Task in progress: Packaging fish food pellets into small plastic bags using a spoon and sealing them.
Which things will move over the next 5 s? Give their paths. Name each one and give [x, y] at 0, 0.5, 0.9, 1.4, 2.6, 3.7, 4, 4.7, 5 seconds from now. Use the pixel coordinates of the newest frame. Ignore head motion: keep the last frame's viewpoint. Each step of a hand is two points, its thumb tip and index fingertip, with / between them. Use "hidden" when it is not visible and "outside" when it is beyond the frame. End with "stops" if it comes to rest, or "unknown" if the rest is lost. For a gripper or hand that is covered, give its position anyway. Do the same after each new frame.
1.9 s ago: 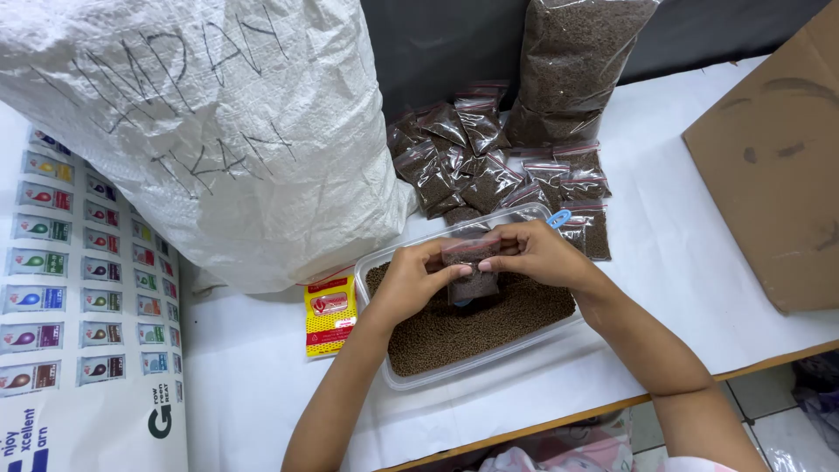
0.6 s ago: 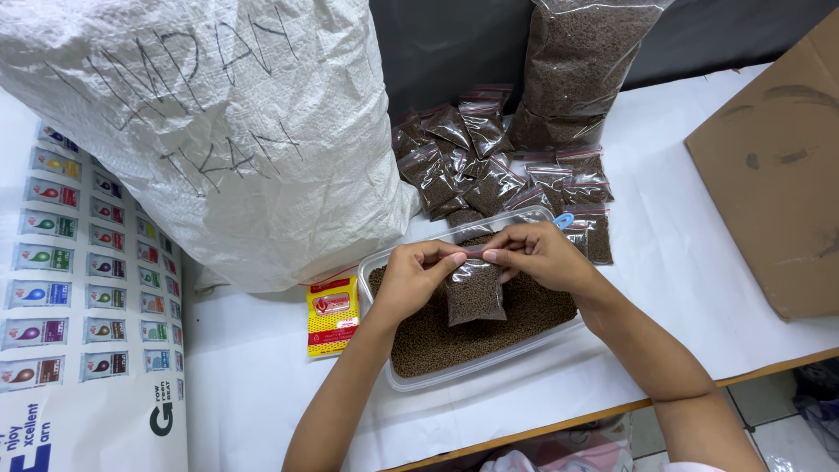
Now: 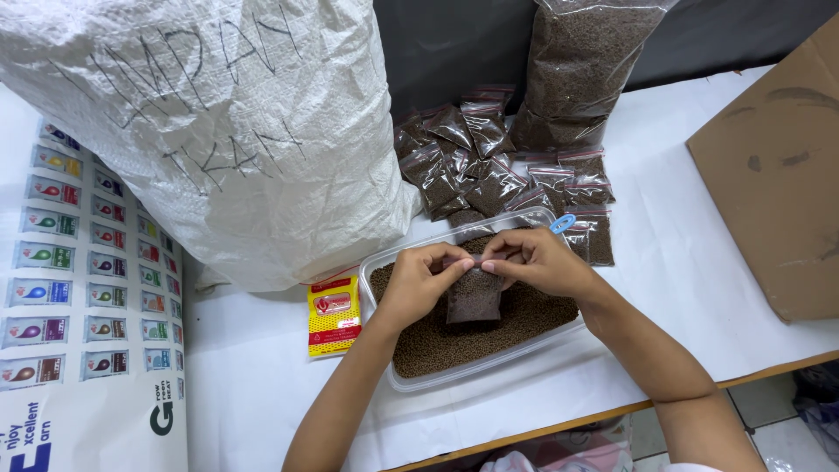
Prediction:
small zip bag filled with pellets: [473, 292] [476, 297] [474, 275] [477, 261] [478, 246] [475, 253] [470, 247] [477, 249] [477, 250]
left hand: [470, 263]/[473, 256] [475, 270]/[478, 265] [462, 251]/[465, 247] [481, 288]/[474, 262] [475, 273]/[467, 271] [473, 254]/[465, 257] [463, 254]/[454, 258] [481, 277]/[473, 260] [485, 275]/[476, 250]
right hand: [488, 267]/[482, 258] [486, 271]/[481, 263] [491, 251]/[486, 245] [499, 239]/[494, 236] [491, 276]/[502, 264] [497, 246]/[501, 251] [482, 277]/[487, 268] [482, 279]/[488, 259] [485, 276]/[498, 261]

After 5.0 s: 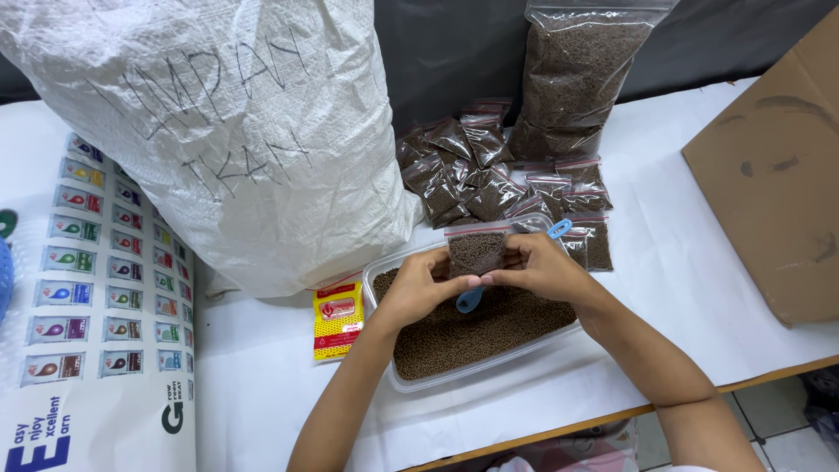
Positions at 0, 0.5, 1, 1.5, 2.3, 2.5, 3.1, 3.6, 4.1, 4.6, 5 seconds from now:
small zip bag filled with pellets: [476, 256] [475, 257] [477, 264] [480, 270] [468, 269] [470, 266] [454, 251] [448, 244] [464, 249] [613, 220] [589, 244]
left hand: [483, 278]/[475, 256] [477, 275]/[474, 262] [478, 270]/[469, 275] [473, 268]/[468, 263] [463, 259]/[457, 265] [464, 253]/[457, 261] [450, 249]/[439, 254] [444, 236]/[439, 237] [453, 246]/[447, 250] [449, 248]/[453, 252] [452, 251]/[455, 256]
right hand: [485, 281]/[497, 266] [483, 273]/[489, 267] [482, 269]/[480, 253] [489, 268]/[480, 250] [486, 239]/[477, 217] [463, 170]/[456, 152] [463, 171]/[456, 145] [456, 229]/[453, 215] [478, 250]/[469, 228] [628, 199]/[628, 195] [573, 251]/[587, 221]

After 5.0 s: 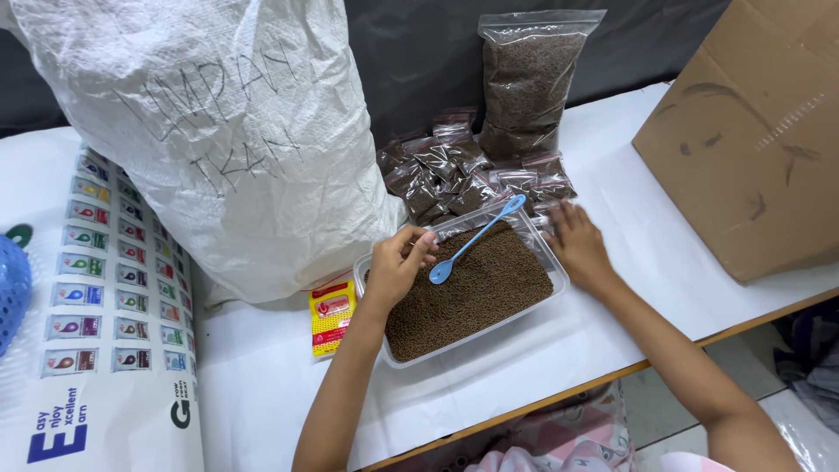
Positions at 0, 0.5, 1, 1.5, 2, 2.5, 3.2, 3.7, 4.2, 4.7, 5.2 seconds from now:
small zip bag filled with pellets: [556, 226] [568, 244] stops
clear small zip bag: hidden hidden hidden hidden [431, 204] [435, 207] [432, 183] [422, 200] [423, 211] [431, 181] [411, 183]
yellow and red packet of zip bags: [332, 316] [332, 316] [335, 306] [373, 238] [404, 217] [409, 219] [376, 218] [332, 326] stops
left hand: [430, 236]/[434, 242] [426, 230]/[421, 230] [360, 301]/[314, 304] [384, 266]/[340, 225] [404, 234]/[382, 191] [411, 233]/[391, 193] [383, 234]/[362, 191] [343, 273]/[285, 242] [407, 224]/[406, 218] [424, 200]/[429, 198] [439, 198]/[439, 196]
right hand: [543, 234]/[552, 206] [448, 226]/[443, 208] [408, 245]/[424, 244] [416, 213]/[408, 194] [435, 200]/[445, 204] [434, 209]/[410, 204] [462, 178]/[459, 178] [459, 186]/[447, 185] [451, 189]/[439, 188] [432, 208]/[424, 203] [440, 193]/[438, 194]

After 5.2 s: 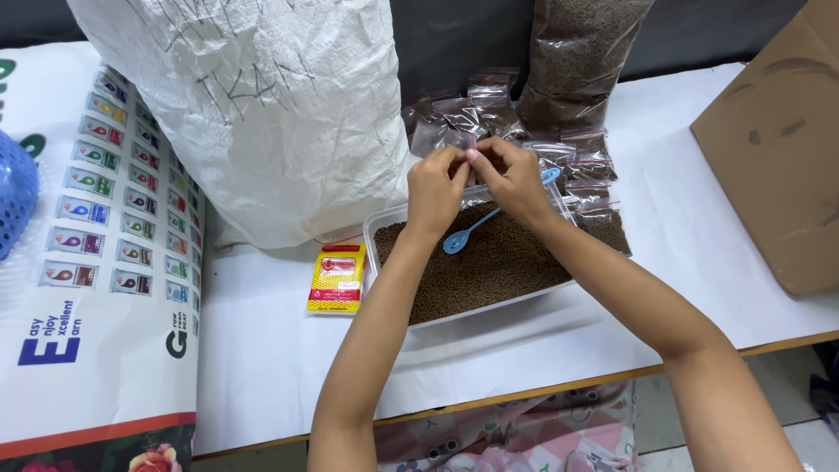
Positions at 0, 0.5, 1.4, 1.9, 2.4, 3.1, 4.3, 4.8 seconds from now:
clear small zip bag: [439, 142] [454, 147] [457, 146] [456, 139] [476, 152] [472, 160] [486, 149] [484, 120]
left hand: [468, 162]/[469, 160] [468, 161]/[465, 168] [464, 161]/[459, 168] [466, 161]/[470, 161] [485, 161]/[470, 150] [465, 166]/[485, 177] [487, 176]/[492, 174] [465, 179]/[491, 142]
right hand: [470, 155]/[467, 157] [472, 154]/[468, 160] [468, 160]/[463, 151] [470, 172]/[467, 152] [483, 176]/[469, 118] [464, 180]/[463, 130] [522, 139]/[514, 138] [508, 164]/[515, 132]

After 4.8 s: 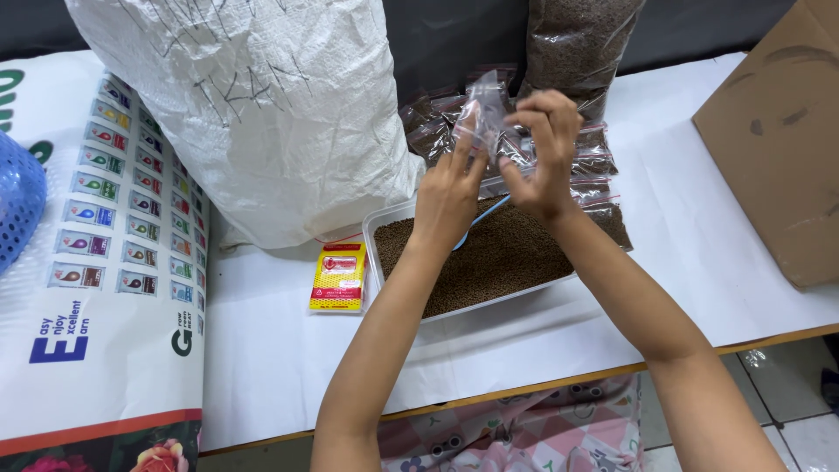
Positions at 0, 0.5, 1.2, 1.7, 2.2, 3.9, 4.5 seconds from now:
clear small zip bag: [480, 115] [465, 120] [458, 132] [474, 138] [467, 154] [497, 199] [520, 182]
blue plastic spoon: [497, 207] [497, 207] [497, 207] [497, 207] [497, 207] [497, 207] [506, 193]
left hand: [463, 175]/[487, 137] [470, 183]/[472, 163] [458, 189]/[459, 174] [481, 163]/[476, 156] [456, 169]/[480, 155] [455, 455]/[442, 455] [490, 209]/[486, 204]
right hand: [503, 158]/[510, 127] [477, 159]/[472, 156] [471, 164]/[471, 168] [489, 144]/[488, 147] [469, 183]/[460, 118] [483, 217]/[485, 169] [502, 206]/[513, 153]

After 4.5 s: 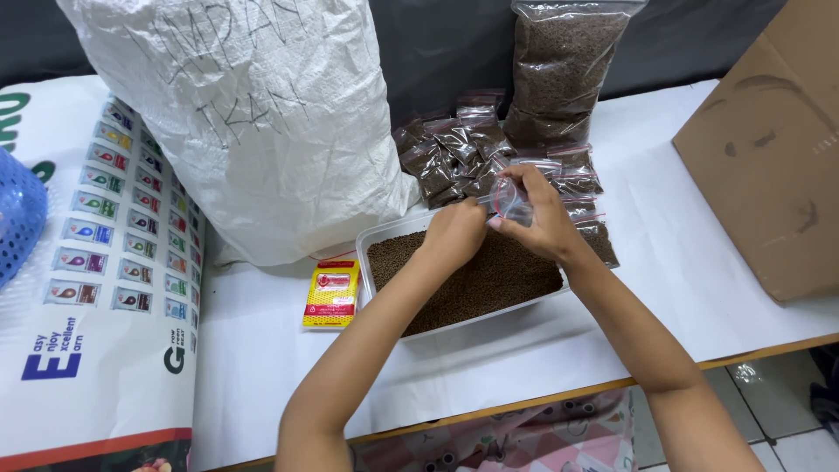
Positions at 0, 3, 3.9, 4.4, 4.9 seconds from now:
clear small zip bag: [509, 199] [490, 220] stops
blue plastic spoon: [496, 210] [396, 252] [396, 252] [396, 255] [410, 243]
left hand: [482, 225]/[478, 221] [540, 456]/[544, 466] [358, 214]/[330, 240] [361, 237]/[347, 249] [385, 223]/[379, 220]
right hand: [492, 222]/[502, 172] [473, 250]/[475, 206] [476, 245]/[480, 202] [478, 245]/[479, 203] [475, 243]/[480, 197]

